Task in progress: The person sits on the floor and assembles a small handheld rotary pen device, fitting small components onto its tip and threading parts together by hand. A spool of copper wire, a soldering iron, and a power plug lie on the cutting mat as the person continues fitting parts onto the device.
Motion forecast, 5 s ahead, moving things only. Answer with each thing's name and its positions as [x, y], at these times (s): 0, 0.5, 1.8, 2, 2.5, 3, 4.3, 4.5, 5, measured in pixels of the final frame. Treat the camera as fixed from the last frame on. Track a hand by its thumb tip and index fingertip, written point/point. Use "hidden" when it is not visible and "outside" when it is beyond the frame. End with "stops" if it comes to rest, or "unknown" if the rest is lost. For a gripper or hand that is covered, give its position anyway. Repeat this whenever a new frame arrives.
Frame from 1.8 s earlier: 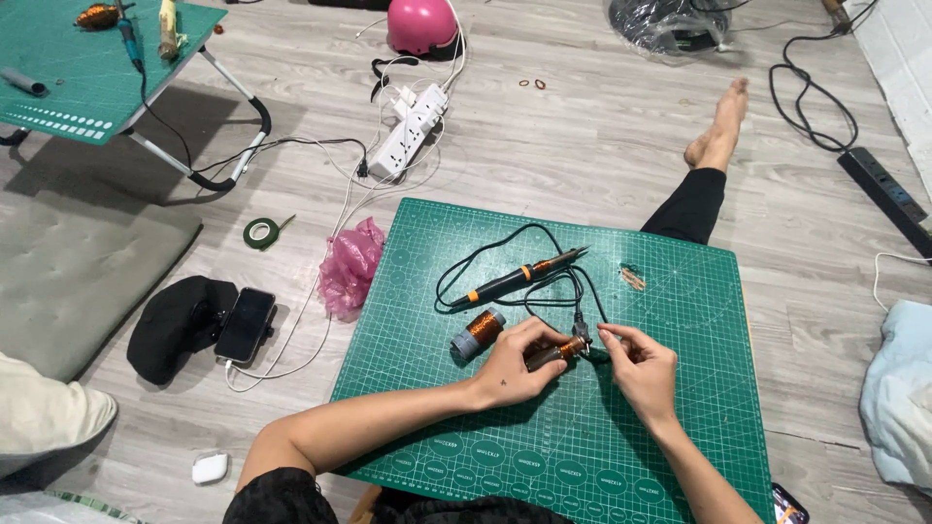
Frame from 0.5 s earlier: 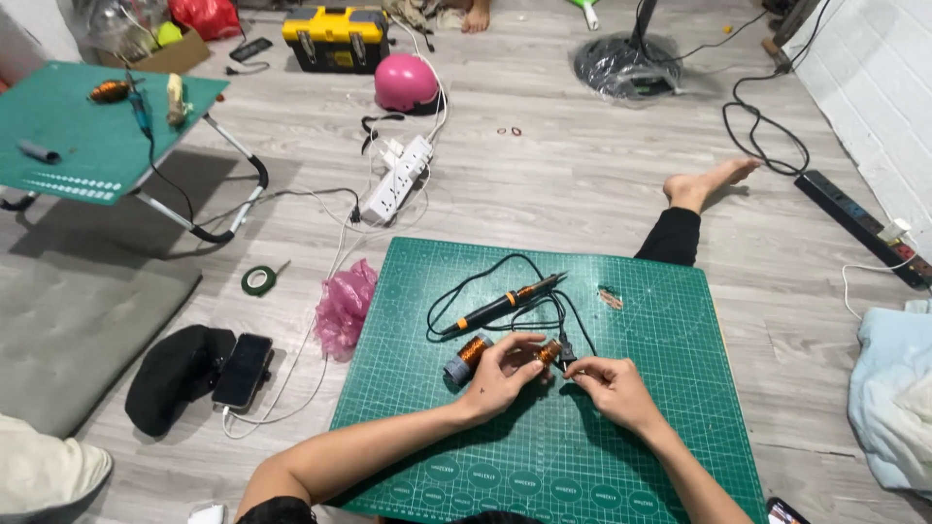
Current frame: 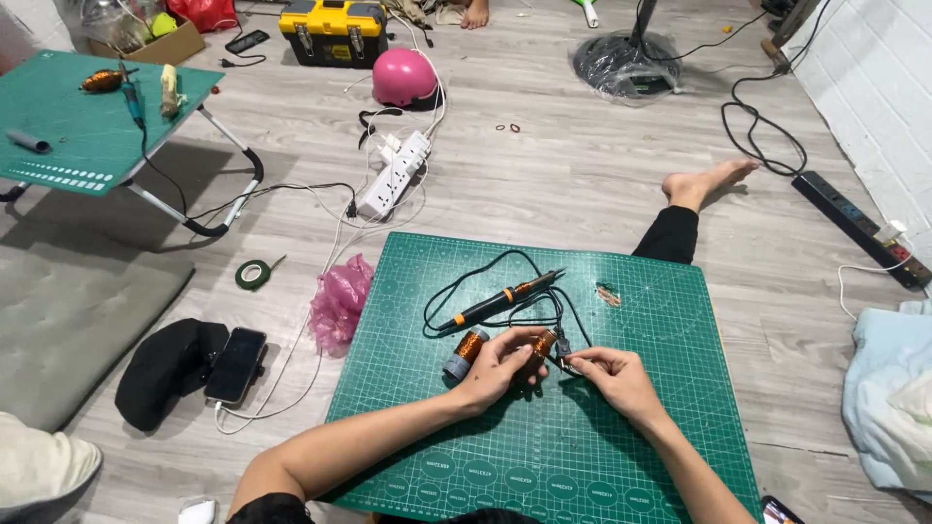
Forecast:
brown pen device with copper coil: [539, 352] [548, 372] [550, 410] [548, 399] [539, 360] [534, 356] [538, 366] [539, 368] [536, 378]
left hand: [528, 348]/[543, 328] [540, 363]/[562, 349] [552, 424]/[562, 406] [552, 411]/[561, 392] [537, 370]/[539, 351] [536, 359]/[543, 336] [536, 360]/[553, 350] [537, 364]/[555, 356] [534, 359]/[551, 347]
right hand: [572, 365]/[565, 361] [575, 369]/[570, 363] [568, 388]/[579, 384] [570, 382]/[585, 385] [566, 380]/[557, 377] [563, 384]/[546, 375] [556, 382]/[554, 366] stops

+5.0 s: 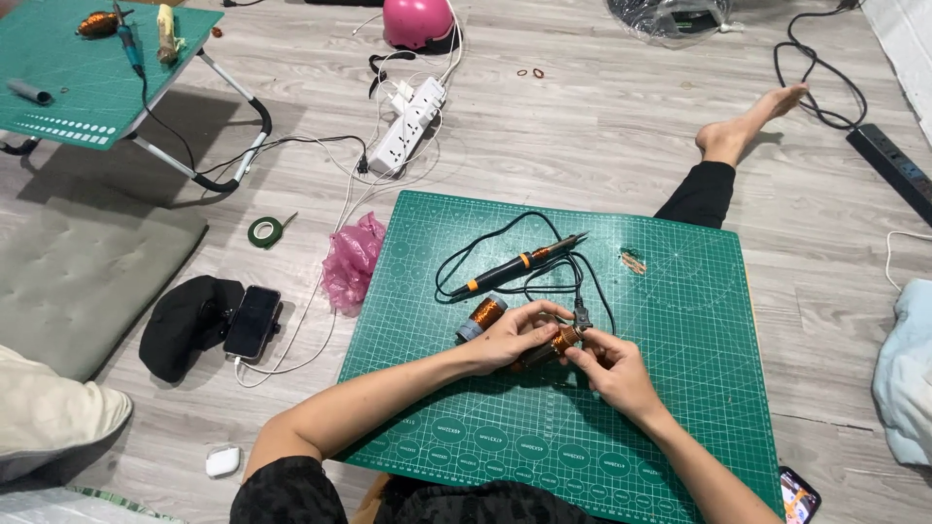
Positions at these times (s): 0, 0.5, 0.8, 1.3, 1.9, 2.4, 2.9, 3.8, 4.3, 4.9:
brown pen device with copper coil: [550, 346] [555, 340] [559, 335] [548, 341] [547, 347] [556, 349] [560, 340] [548, 330] [532, 329] [516, 328]
left hand: [550, 327]/[568, 315] [568, 361]/[578, 325] [561, 346]/[573, 322] [547, 325]/[569, 323] [549, 329]/[570, 327] [554, 347]/[563, 323] [560, 355]/[564, 325] [547, 324]/[547, 338] [532, 311]/[544, 327] [511, 291]/[529, 302]
right hand: [570, 354]/[567, 337] [573, 347]/[574, 342] [573, 342]/[573, 338] [571, 339]/[567, 339] [574, 343]/[580, 325] [576, 347]/[571, 325] [581, 346]/[576, 325] [557, 339]/[555, 323] [555, 336]/[553, 324] [534, 368]/[542, 367]

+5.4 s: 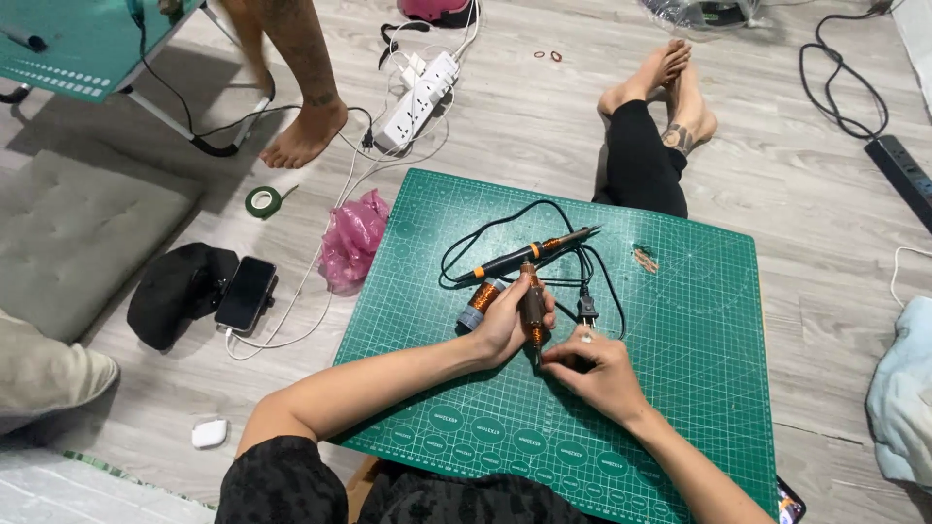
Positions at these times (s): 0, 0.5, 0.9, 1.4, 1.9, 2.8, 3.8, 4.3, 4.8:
right hand: [543, 367]/[546, 363] [579, 350]/[573, 345] [601, 329]/[599, 295] [560, 339]/[553, 338] [538, 366]/[536, 371] [546, 360]/[537, 345] [548, 379]/[534, 373] [625, 335]/[624, 348] [546, 364]/[543, 356]

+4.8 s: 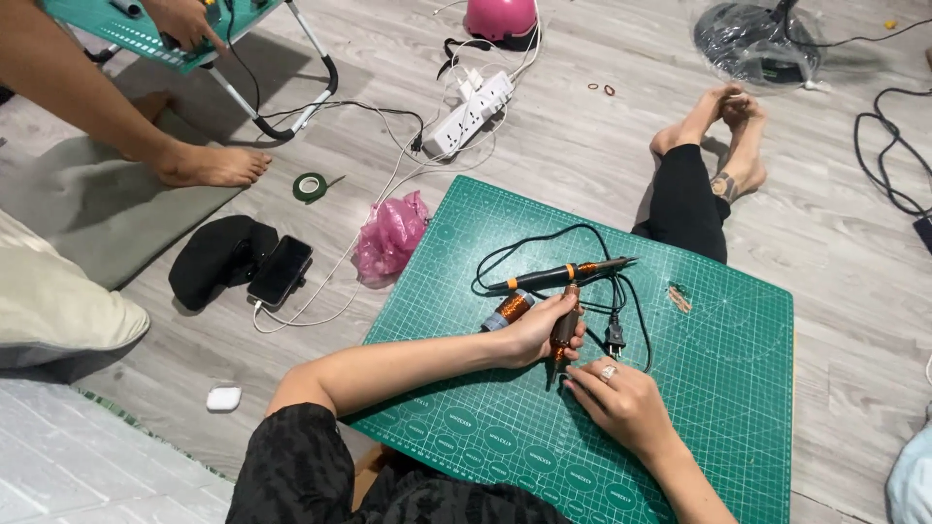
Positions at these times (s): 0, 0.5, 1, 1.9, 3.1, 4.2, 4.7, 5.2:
right hand: [576, 379]/[574, 371] [556, 394]/[554, 390] [623, 369]/[615, 356] [575, 364]/[575, 366] [613, 383]/[594, 356] [667, 364]/[646, 365] [569, 380]/[568, 371] [549, 398]/[544, 394]

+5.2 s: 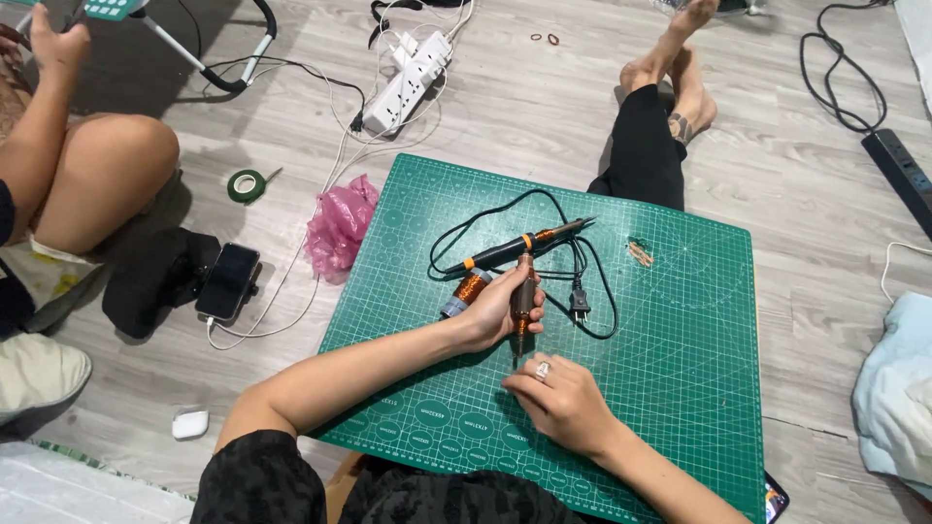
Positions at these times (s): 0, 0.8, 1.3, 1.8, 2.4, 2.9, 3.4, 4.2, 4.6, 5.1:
brown pen device with copper coil: [521, 300] [524, 300] [529, 303] [536, 305] [542, 304] [548, 309] [567, 326] [568, 351] [565, 360] [561, 369]
left hand: [523, 259]/[537, 280] [535, 263]/[542, 290] [541, 267]/[548, 294] [540, 279]/[551, 296] [552, 297]/[556, 309] [557, 299]/[560, 315] [569, 322]/[569, 320] [573, 373]/[575, 322] [570, 382]/[570, 326] [562, 393]/[577, 335]
right hand: [517, 382]/[511, 379] [693, 314]/[719, 340] [747, 283]/[749, 269] [763, 296]/[758, 292] [584, 324]/[578, 305] [584, 325]/[567, 324] [593, 328]/[580, 313] [587, 321]/[587, 316] [583, 324]/[589, 324] [578, 337]/[591, 337]

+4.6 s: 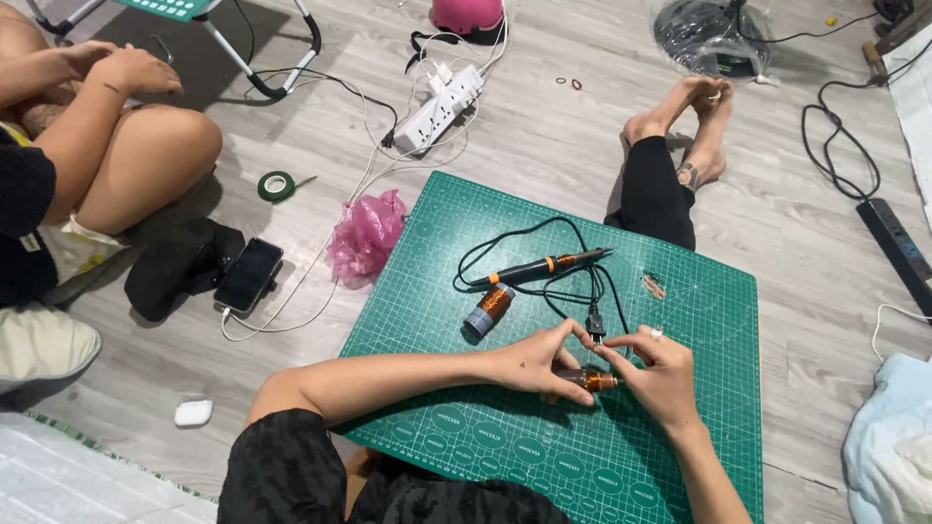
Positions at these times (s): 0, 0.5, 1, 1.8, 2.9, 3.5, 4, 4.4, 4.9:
brown pen device with copper coil: [581, 378] [577, 386] [575, 370] [573, 354] [583, 388] [575, 338] [583, 357] [593, 385] [587, 377]
left hand: [585, 400]/[588, 347] [579, 410]/[593, 356] [586, 391]/[585, 370] [579, 375]/[580, 353] [588, 410]/[598, 376] [588, 350]/[583, 333] [594, 371]/[593, 352] [600, 402]/[604, 376] [598, 395]/[602, 366]
right hand: [601, 345]/[607, 346] [594, 358]/[606, 359] [602, 365]/[603, 363] [614, 365]/[602, 359] [616, 337]/[617, 340] [623, 342]/[608, 341] [619, 355]/[607, 349] [619, 345]/[623, 343] [618, 339]/[624, 347]

